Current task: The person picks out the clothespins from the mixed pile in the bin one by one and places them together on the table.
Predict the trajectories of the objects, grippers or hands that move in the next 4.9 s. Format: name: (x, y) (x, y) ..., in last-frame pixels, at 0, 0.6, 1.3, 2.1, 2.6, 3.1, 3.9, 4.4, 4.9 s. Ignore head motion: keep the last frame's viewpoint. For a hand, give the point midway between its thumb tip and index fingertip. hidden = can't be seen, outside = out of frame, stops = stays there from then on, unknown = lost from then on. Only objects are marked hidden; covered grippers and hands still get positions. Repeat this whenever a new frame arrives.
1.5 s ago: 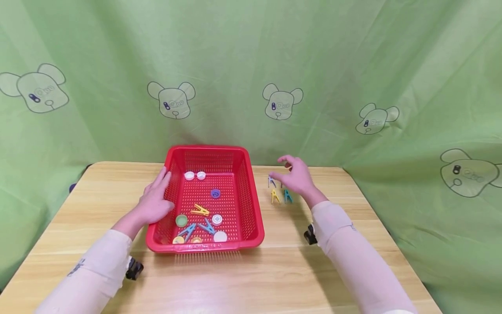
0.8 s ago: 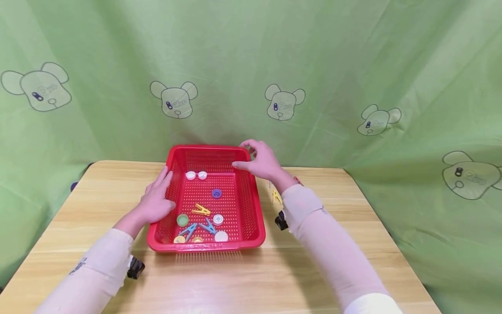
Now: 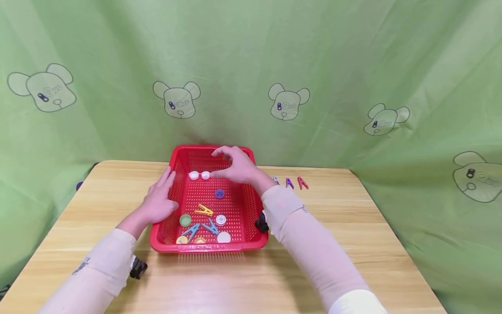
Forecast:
yellow clothespin: (205, 210) (205, 210) (205, 210) (205, 210) (202, 209) (202, 209) (200, 200) (204, 185) (220, 173)
right hand: (225, 166) (213, 184) (214, 199) (215, 206) (215, 206) (216, 208) (216, 200) (220, 185) (236, 174)

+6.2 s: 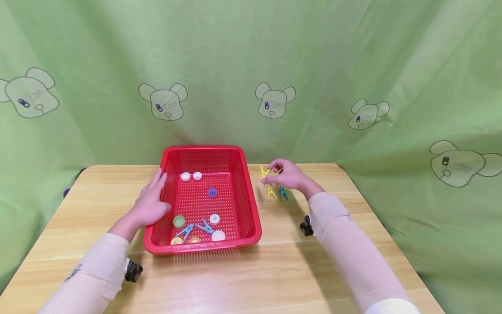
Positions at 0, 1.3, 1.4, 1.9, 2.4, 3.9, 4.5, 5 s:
yellow clothespin: (264, 174) (299, 193) (299, 194) (298, 195) (298, 195) (300, 195) (298, 192) hidden
right hand: (277, 176) (311, 195) (312, 196) (311, 197) (306, 194) (313, 200) (312, 195) (297, 175)

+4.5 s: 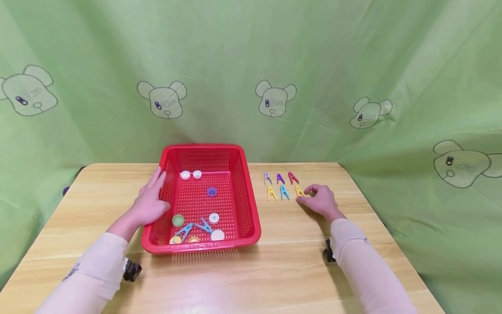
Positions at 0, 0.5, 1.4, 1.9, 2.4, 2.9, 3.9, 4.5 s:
right hand: (313, 194) (297, 175) (263, 173) (240, 176) (222, 188) (215, 201) (219, 217) (215, 220)

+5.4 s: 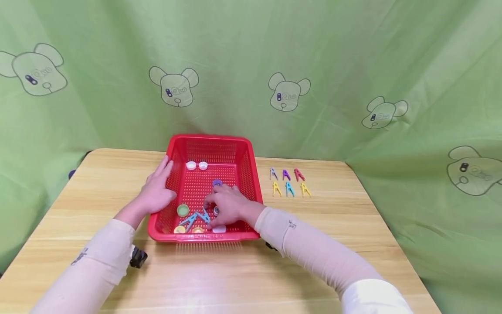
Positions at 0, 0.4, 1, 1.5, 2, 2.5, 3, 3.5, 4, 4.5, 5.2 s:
light blue clothespin: (205, 216) (205, 215) (205, 216) (203, 211) (209, 201) (233, 191) (253, 193) (270, 198) (278, 208) (280, 212) (281, 215)
right hand: (219, 217) (217, 213) (217, 214) (217, 210) (223, 201) (248, 192) (267, 195) (284, 200) (292, 211) (292, 214) (292, 218)

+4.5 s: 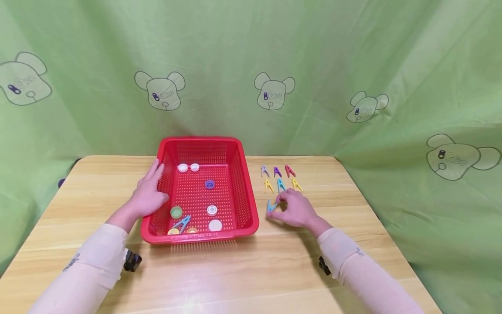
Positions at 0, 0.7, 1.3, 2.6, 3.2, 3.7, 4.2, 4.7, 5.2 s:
right hand: (284, 210) (284, 214) (289, 211) (286, 212) (283, 200) (264, 187) (231, 199) (210, 210) (201, 219)

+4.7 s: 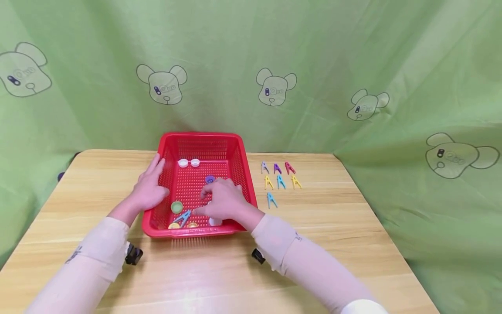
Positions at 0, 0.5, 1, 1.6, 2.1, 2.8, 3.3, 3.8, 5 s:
right hand: (211, 205) (202, 214) (200, 217) (195, 218) (194, 216) stops

